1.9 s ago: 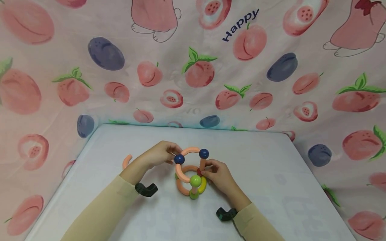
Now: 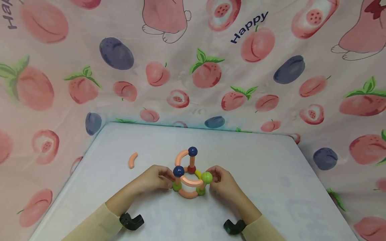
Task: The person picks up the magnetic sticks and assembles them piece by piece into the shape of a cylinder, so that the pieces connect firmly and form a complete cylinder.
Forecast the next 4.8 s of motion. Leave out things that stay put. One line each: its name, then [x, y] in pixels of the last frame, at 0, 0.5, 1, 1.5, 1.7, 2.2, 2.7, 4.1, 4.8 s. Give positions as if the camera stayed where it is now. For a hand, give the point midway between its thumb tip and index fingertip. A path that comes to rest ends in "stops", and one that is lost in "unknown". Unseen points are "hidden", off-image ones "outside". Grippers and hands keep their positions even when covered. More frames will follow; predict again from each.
curved peach magnetic stick: [132, 160] [132, 160] [132, 160] [132, 160] [133, 160] [133, 160] [139, 157] [182, 145] [183, 147]
left hand: [175, 183] [178, 191] [172, 183] [144, 160] [137, 157] [135, 156] [143, 155] [185, 143] [186, 145]
right hand: [209, 179] [205, 188] [206, 185] [204, 179] [203, 178] [200, 174] [198, 170] [194, 168] [193, 168]

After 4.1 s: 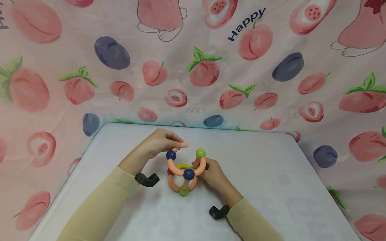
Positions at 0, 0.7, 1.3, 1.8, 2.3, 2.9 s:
left hand: [183, 143] [185, 145] [185, 147] [183, 146] [175, 146] [162, 163]

